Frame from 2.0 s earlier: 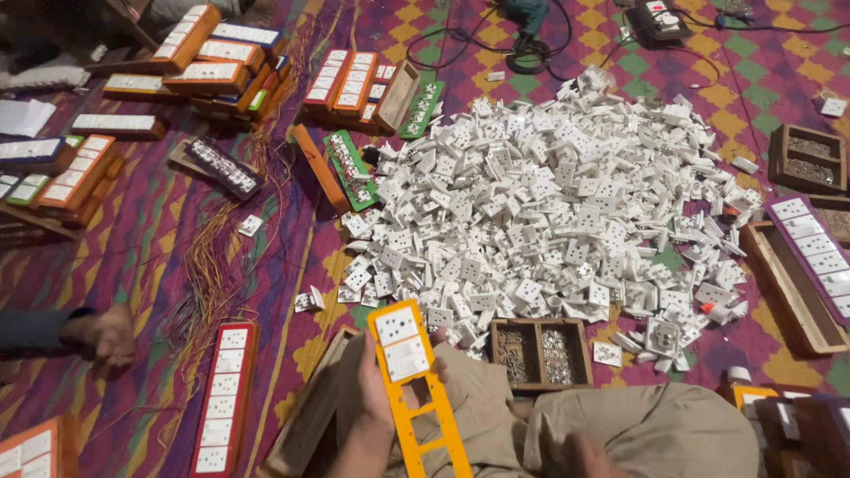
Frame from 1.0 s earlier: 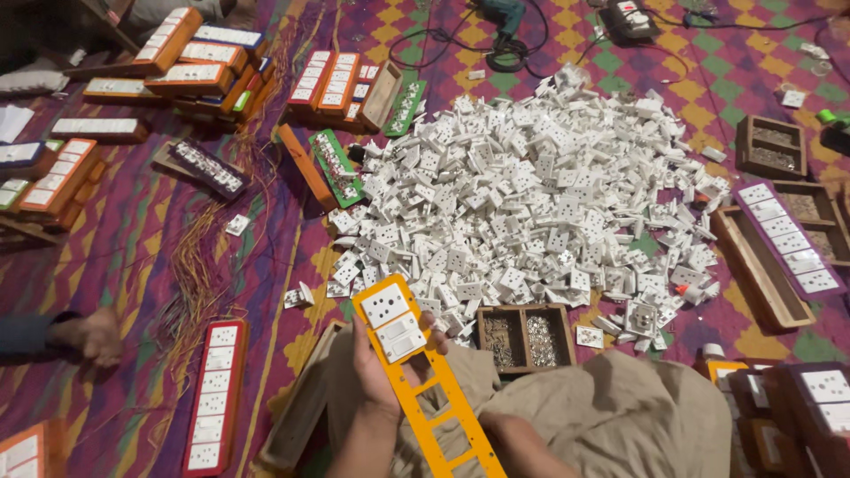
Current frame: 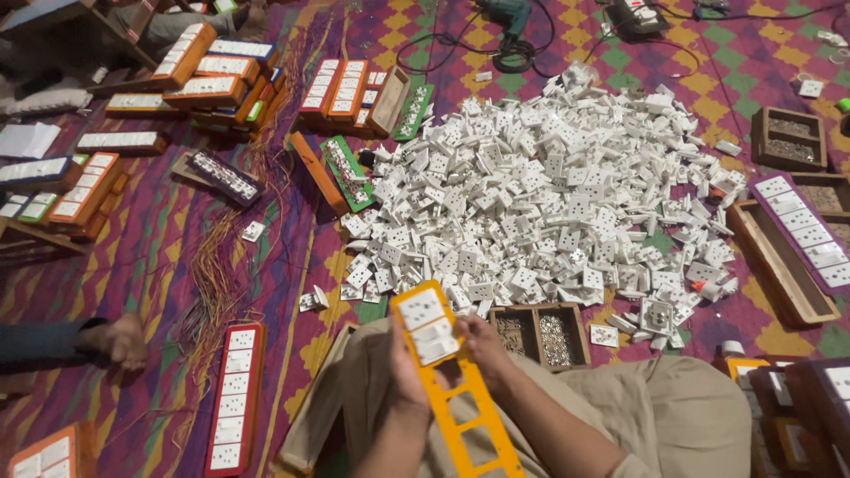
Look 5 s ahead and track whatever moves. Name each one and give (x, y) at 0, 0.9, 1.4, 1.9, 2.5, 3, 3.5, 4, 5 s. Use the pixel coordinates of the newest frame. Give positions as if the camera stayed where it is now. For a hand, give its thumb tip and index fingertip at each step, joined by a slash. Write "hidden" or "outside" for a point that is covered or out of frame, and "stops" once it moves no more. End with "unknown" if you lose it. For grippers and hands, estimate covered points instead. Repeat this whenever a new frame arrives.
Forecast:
yellow switchboard faceplate with white sockets: (457, 388) (494, 380) (513, 356) (525, 363) (529, 365) (524, 362) (516, 355) (513, 356) (543, 334)
left hand: (387, 316)/(437, 300) (425, 314)/(478, 309) (464, 285)/(520, 291) (483, 296)/(537, 298) (483, 294)/(537, 294) (481, 290)/(533, 296) (469, 284)/(515, 283) (460, 287)/(511, 283) (541, 455)/(563, 405)
right hand: (453, 332)/(451, 325) (550, 392)/(553, 395) (558, 334)/(561, 328) (540, 336)/(539, 329) (536, 339)/(532, 317) (533, 349)/(532, 323) (548, 344)/(553, 320) (541, 335)/(535, 342) (549, 334)/(539, 334)

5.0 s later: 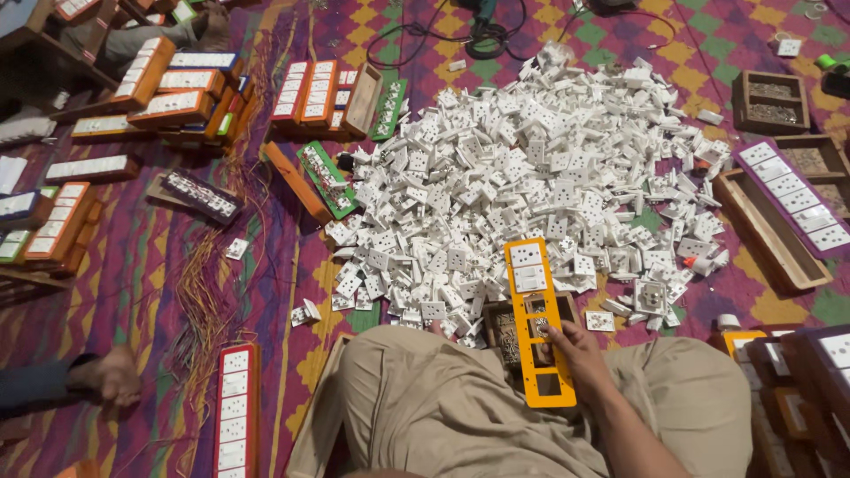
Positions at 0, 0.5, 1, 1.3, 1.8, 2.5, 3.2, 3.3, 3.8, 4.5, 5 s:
yellow switchboard faceplate with white sockets: (539, 324) (530, 324) (506, 338) (501, 349) (499, 355) (513, 353) (512, 345) stops
left hand: (546, 450)/(564, 396) (488, 317)/(479, 296) (497, 290)/(492, 290) (483, 291)/(498, 302) (489, 294)/(512, 297) (505, 288)/(522, 307) (509, 289)/(519, 313) (509, 288)/(519, 313) (515, 286)/(524, 318) (511, 284)/(520, 309) (507, 283)/(516, 304)
right hand: (546, 324)/(536, 324) (537, 328)/(526, 327) (515, 350)/(509, 344) (517, 357)/(514, 345) (560, 332)/(555, 322) (552, 334)/(548, 337) (546, 321)/(551, 299) (548, 318)/(552, 299) (549, 328)/(549, 335) (550, 323)/(547, 317) (536, 344)/(538, 340)

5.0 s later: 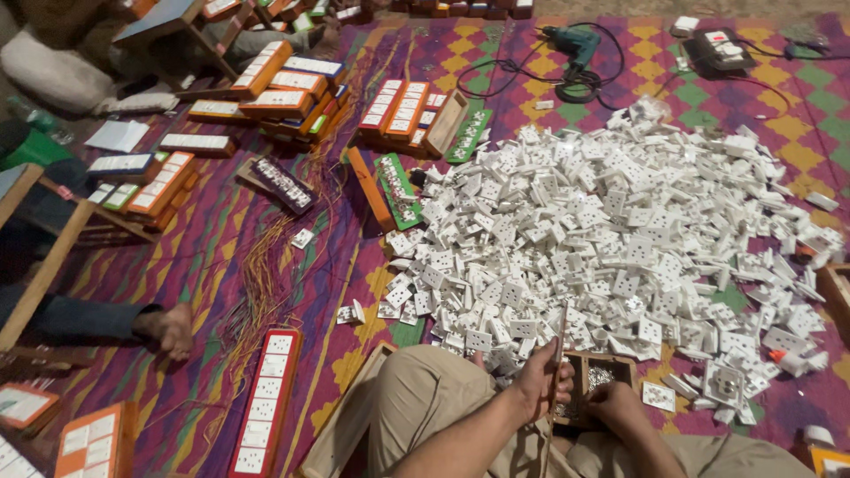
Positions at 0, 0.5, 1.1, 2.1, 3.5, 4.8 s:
yellow switchboard faceplate with white sockets: (554, 392) (545, 391) (535, 407) (552, 413) (554, 412) (548, 419)
left hand: (558, 328)/(564, 352) (550, 323)/(558, 348) (542, 343)/(556, 360) (566, 346)/(580, 367) (570, 350)/(589, 362) (560, 352)/(578, 361)
right hand: (576, 400)/(579, 397) (574, 394)/(579, 390) (573, 361)/(574, 351) (578, 365)/(584, 360) (582, 371)/(585, 361) (569, 385)/(584, 361)

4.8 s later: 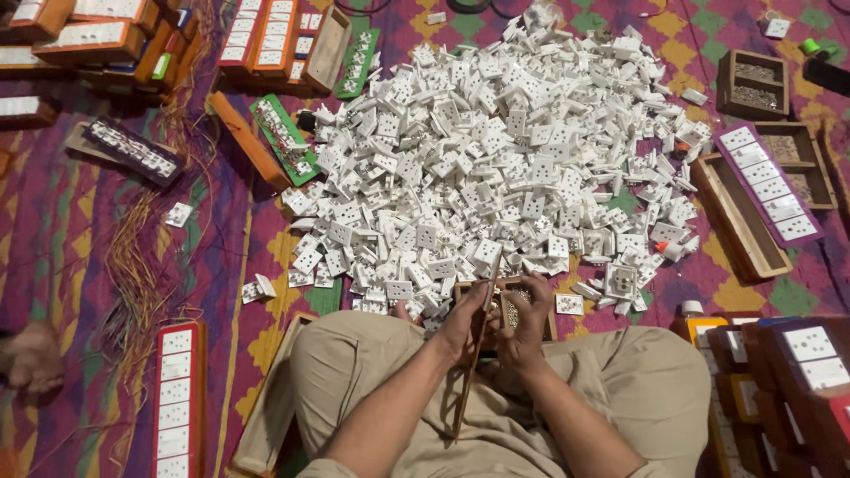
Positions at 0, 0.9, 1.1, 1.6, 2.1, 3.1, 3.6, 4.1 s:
yellow switchboard faceplate with white sockets: (477, 348) (492, 323) (491, 325) (489, 327) (491, 327) (475, 341) stops
left hand: (481, 283)/(499, 287) (492, 277)/(495, 262) (491, 277)/(495, 262) (490, 280)/(496, 264) (491, 280)/(498, 265) (478, 294)/(487, 275) stops
right hand: (491, 313)/(503, 287) (514, 312)/(516, 316) (518, 308)/(518, 310) (508, 315)/(506, 325) (498, 302)/(499, 306) (491, 304)/(496, 296) (492, 303)/(496, 295) (498, 302)/(503, 296)

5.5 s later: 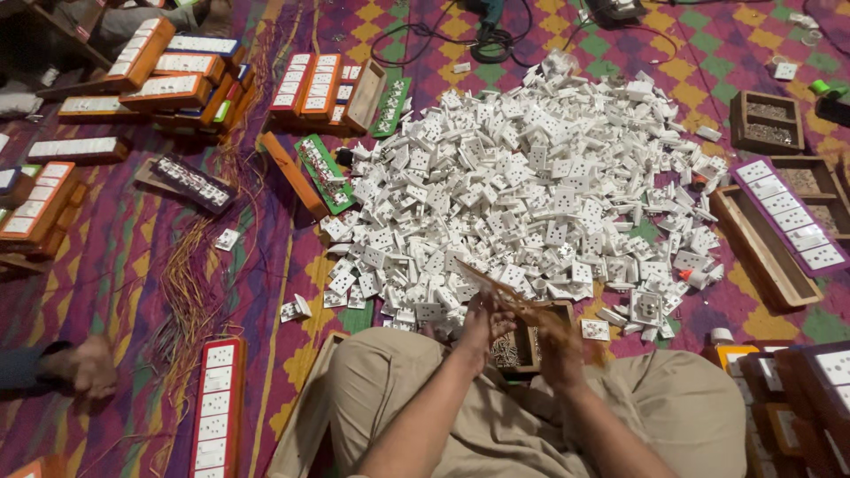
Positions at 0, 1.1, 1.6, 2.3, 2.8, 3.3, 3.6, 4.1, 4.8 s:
yellow switchboard faceplate with white sockets: (529, 309) (507, 275) (513, 279) (513, 277) (512, 278) (507, 281) (509, 284) (513, 289) (520, 282)
left hand: (492, 291)/(496, 297) (512, 301)/(509, 289) (514, 310)/(514, 291) (514, 306)/(514, 291) (514, 305)/(515, 286) (502, 301)/(511, 288) (496, 310)/(510, 294) (501, 316)/(514, 299) (508, 313)/(520, 297)
right hand: (534, 318)/(525, 302) (537, 337)/(533, 336) (541, 340)/(538, 340) (534, 342)/(534, 345) (529, 339)/(532, 343) (530, 307)/(533, 300) (522, 320)/(525, 310) stops

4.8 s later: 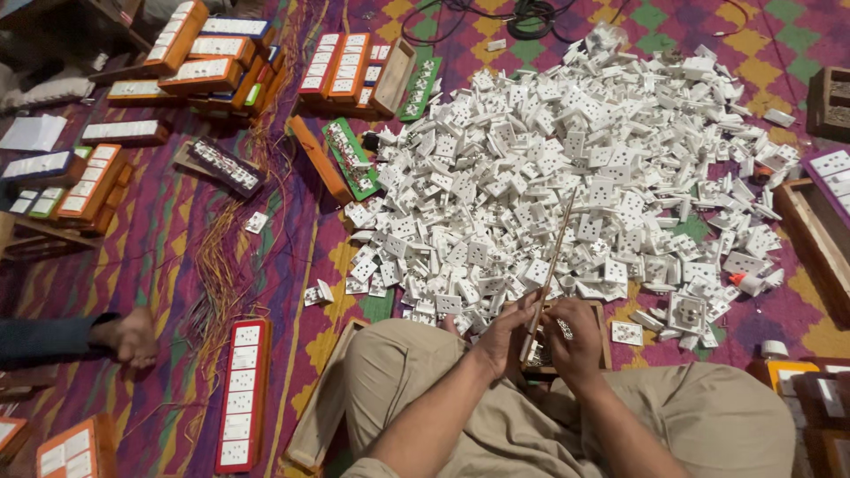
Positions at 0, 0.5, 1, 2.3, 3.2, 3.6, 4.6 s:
yellow switchboard faceplate with white sockets: (549, 275) (555, 282) (552, 277) (557, 279) stops
right hand: (544, 318)/(550, 311) (550, 317)/(554, 314) (546, 320)/(551, 314) (547, 335)/(556, 310) (553, 335)/(562, 311) stops

